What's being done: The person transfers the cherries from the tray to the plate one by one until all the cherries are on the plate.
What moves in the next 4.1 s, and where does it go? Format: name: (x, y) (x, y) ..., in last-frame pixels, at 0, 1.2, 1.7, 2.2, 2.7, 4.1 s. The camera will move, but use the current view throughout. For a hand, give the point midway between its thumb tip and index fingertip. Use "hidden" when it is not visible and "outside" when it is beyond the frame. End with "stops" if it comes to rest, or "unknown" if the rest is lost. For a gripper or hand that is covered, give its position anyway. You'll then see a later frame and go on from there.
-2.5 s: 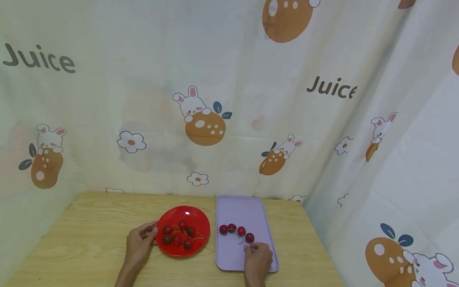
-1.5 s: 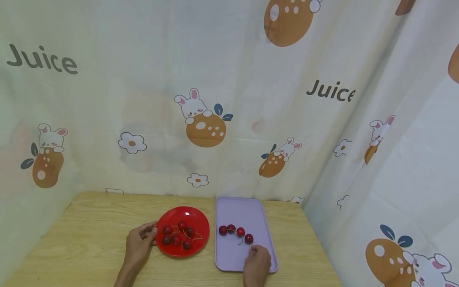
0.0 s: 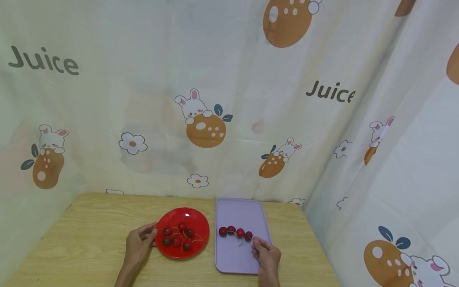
dark red cherry: (248, 236) (247, 237) (243, 234) (240, 233) (232, 230) (208, 230)
right hand: (260, 234) (263, 231) (259, 229) (252, 227) (245, 227) (224, 226)

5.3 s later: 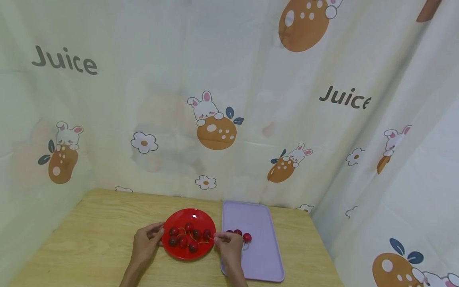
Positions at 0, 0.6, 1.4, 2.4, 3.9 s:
right hand: (222, 233) (221, 236) (244, 231) (258, 237) (259, 238)

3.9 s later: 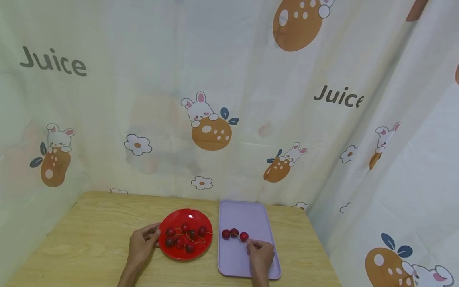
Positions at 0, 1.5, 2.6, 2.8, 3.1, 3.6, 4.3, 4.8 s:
bright red cherry: (244, 237) (239, 229) (224, 234) (222, 235) (218, 235) (208, 239) (200, 247) (199, 246)
right hand: (255, 237) (251, 229) (237, 235) (235, 236) (231, 238) (223, 241) (216, 243) (215, 243)

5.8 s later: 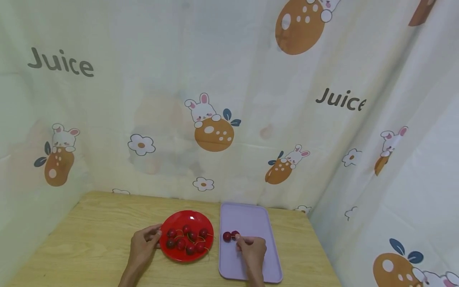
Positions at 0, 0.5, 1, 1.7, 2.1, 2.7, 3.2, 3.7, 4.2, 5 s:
right hand: (244, 233) (254, 234) (253, 237) (247, 240) (249, 239) (253, 236) (254, 233) (253, 232) (249, 232) (242, 231)

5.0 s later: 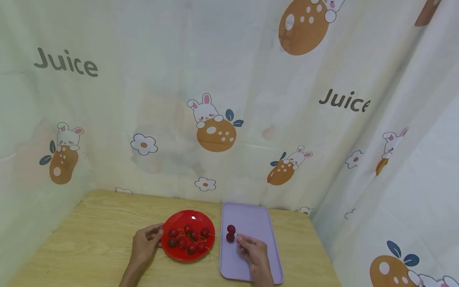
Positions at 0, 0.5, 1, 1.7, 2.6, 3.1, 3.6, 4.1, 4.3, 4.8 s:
dark red cherry: (231, 229) (229, 230) (224, 231) (218, 229) (206, 228) (203, 228) (199, 226) stops
right hand: (244, 232) (242, 234) (237, 234) (232, 233) (222, 230) (217, 230) (213, 228) (210, 228) stops

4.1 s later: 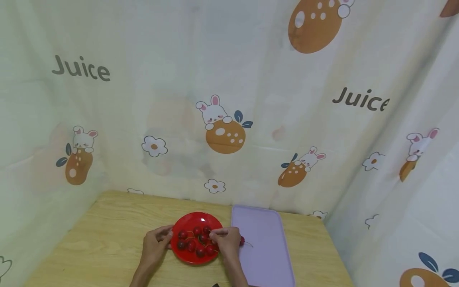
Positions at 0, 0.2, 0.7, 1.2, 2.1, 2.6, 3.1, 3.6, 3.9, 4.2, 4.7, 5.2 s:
right hand: (219, 230) (219, 231) (218, 230) (227, 226) (247, 225) (256, 230) (260, 235) (258, 239) stops

